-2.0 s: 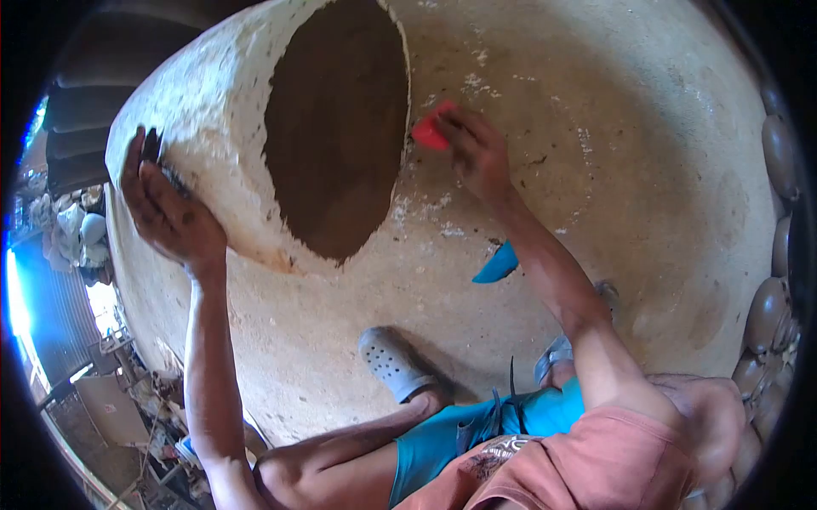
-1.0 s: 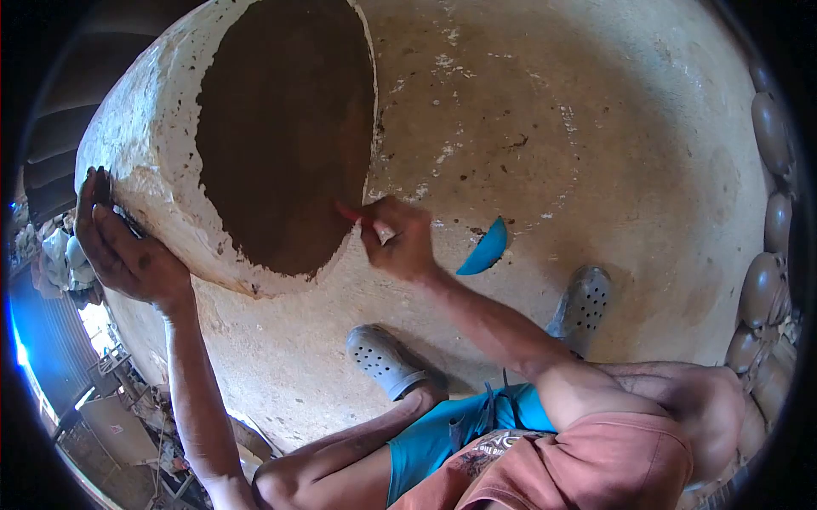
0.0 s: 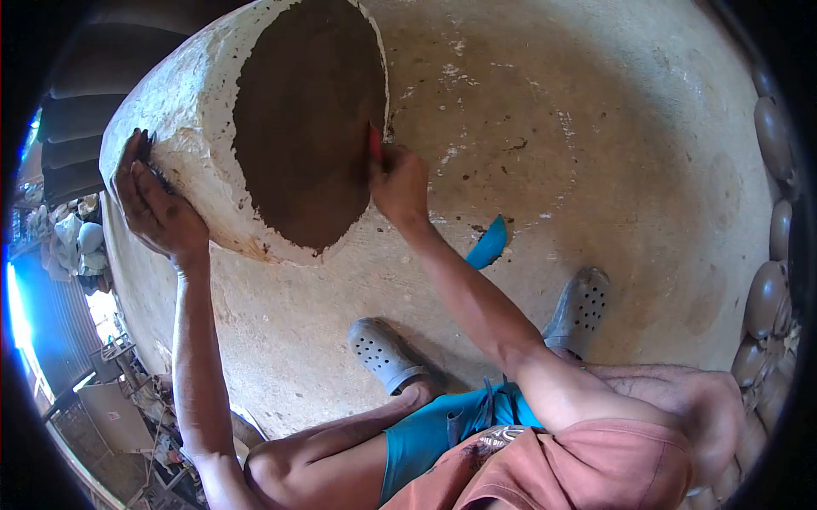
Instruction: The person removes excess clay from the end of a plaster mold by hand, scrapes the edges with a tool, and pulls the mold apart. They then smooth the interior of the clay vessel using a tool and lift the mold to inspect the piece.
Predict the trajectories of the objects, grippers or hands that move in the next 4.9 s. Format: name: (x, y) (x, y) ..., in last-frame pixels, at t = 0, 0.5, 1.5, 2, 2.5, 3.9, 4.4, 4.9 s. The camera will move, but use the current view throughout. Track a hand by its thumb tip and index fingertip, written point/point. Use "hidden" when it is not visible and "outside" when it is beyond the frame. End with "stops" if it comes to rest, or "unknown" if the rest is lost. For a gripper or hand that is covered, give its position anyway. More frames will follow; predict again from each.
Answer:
large white plaster mold: (245, 127) (242, 126) (242, 129) (239, 126) (241, 132) (248, 136) (179, 153) (179, 153)
red plastic scraper: (374, 143) (372, 110) (385, 19) (299, 44) (286, 194) (374, 155) (523, 254) (465, 327)
left hand: (133, 165)/(137, 129) (131, 163)/(138, 129) (133, 167)/(137, 133) (131, 167)/(137, 129) (133, 166)/(140, 128) (131, 164)/(137, 131) (121, 218)/(131, 190) (333, 395)/(354, 413)
right hand: (376, 156)/(377, 156) (371, 121)/(375, 120) (383, 27)/(385, 25) (328, 64)/(326, 46) (323, 189)/(301, 176) (379, 175)/(378, 158) (507, 247)/(514, 240) (456, 339)/(459, 325)

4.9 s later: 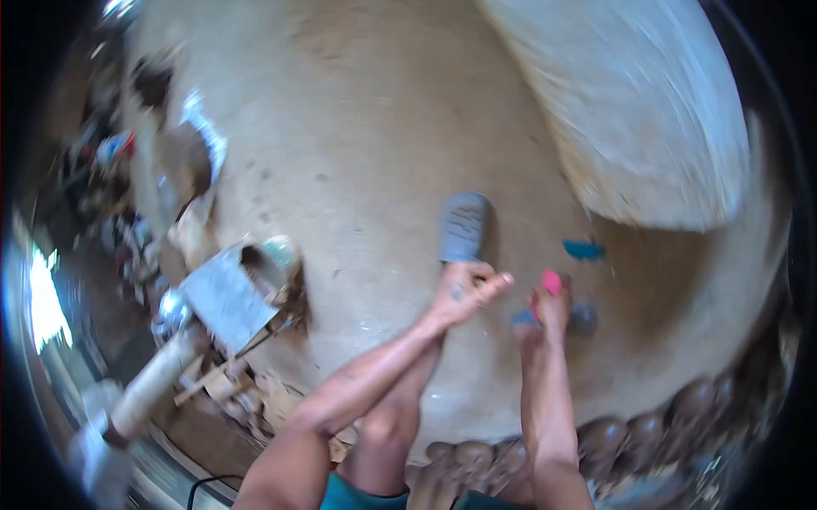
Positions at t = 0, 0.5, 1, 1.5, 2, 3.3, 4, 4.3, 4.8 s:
large white plaster mold: (632, 108) (632, 108) (632, 108) (632, 108) (632, 108) (632, 108) (632, 108) (632, 108) outside
red plastic scraper: (551, 282) (348, 224) (97, 269) (194, 220) (194, 220) (194, 220) hidden hidden hidden
left hand: (510, 275)/(490, 288) (311, 311)/(317, 294) (251, 329)/(261, 316) (247, 367)/(274, 337) (224, 327)/(260, 303) outside unknown
right hand: (541, 282)/(547, 276) (340, 226)/(354, 201) (114, 268)/(123, 259) (241, 404)/(241, 377) (251, 377)/(268, 344) (725, 79)/(727, 104) outside outside outside

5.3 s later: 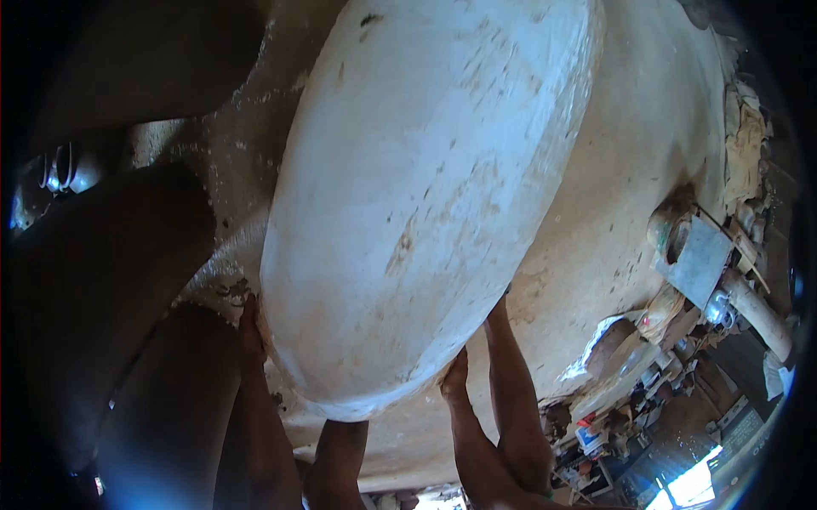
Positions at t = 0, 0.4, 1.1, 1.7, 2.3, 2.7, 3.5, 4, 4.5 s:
large white plaster mold: (421, 198) (452, 158) hidden hidden hidden hidden hidden hidden hidden
left hand: (247, 294)/(263, 285) (255, 335)/(279, 326) unknown
right hand: (467, 341)/(450, 327) (541, 367)/(524, 353) unknown

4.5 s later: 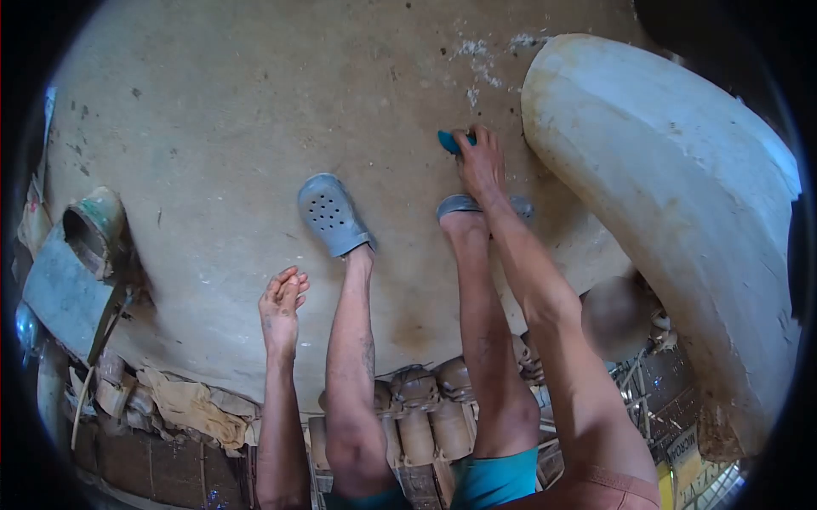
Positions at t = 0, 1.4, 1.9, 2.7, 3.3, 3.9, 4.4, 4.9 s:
right hand: (466, 150)/(461, 129) (767, 205)/(754, 194) unknown

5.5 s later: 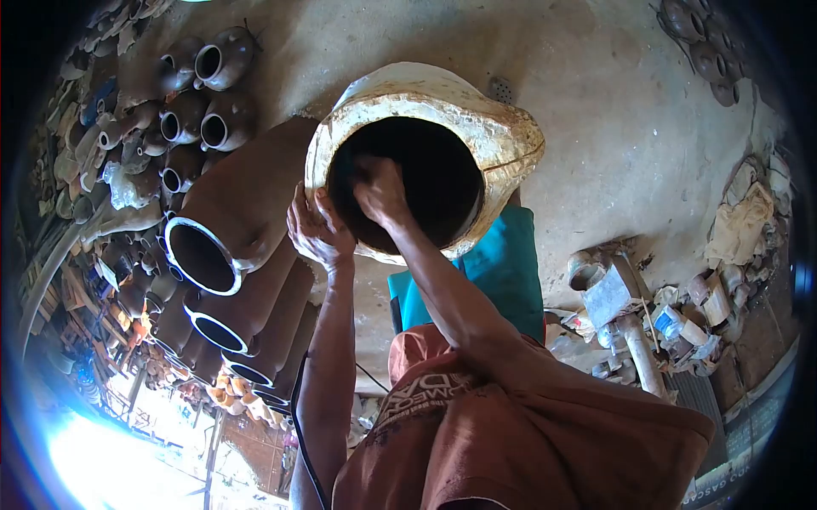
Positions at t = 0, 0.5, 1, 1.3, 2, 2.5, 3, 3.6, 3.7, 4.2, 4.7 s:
blue curved scraper: hidden hidden (336, 198) (376, 149) (333, 218) (341, 184) (349, 153) (354, 146) (339, 186) (372, 235) hidden
left hand: (319, 185)/(302, 179) (308, 192)/(300, 181) (317, 187)/(302, 179) (300, 201)/(301, 186) (320, 205)/(297, 188) (298, 268)/(316, 251) (322, 277)/(353, 275) (332, 282)/(345, 276) (339, 277)/(352, 272) (340, 273)/(352, 272) (374, 250)/(380, 251)
right hand: (354, 179)/(351, 171) (364, 156)/(367, 145) (357, 212)/(348, 199) (383, 167)/(381, 153) (355, 235)/(343, 217) (368, 145)/(375, 141) (356, 167)/(351, 164) (350, 158)/(351, 145) (353, 192)/(356, 195) (382, 232)/(376, 229) (419, 150)/(421, 147)

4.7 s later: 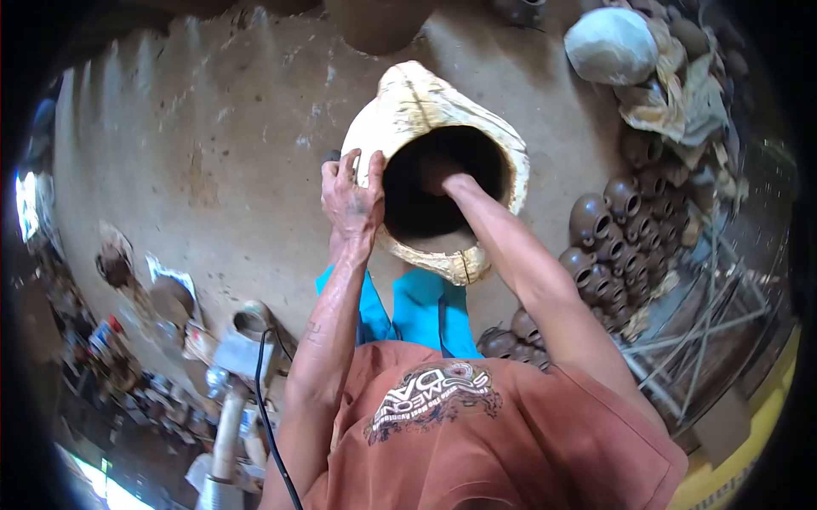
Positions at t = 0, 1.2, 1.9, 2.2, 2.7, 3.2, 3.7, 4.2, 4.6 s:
blue curved scraper: hidden (433, 235) (444, 234) (449, 233) (457, 232) (463, 227) (469, 222) (460, 224) (453, 225)
right hand: (428, 177)/(426, 176) (455, 225)/(454, 229) (422, 178)/(413, 166) (443, 203)/(436, 199) (470, 215)/(461, 222) (458, 190)/(454, 187) (479, 209)/(472, 213) (457, 192)/(456, 191) (464, 209)/(461, 213)

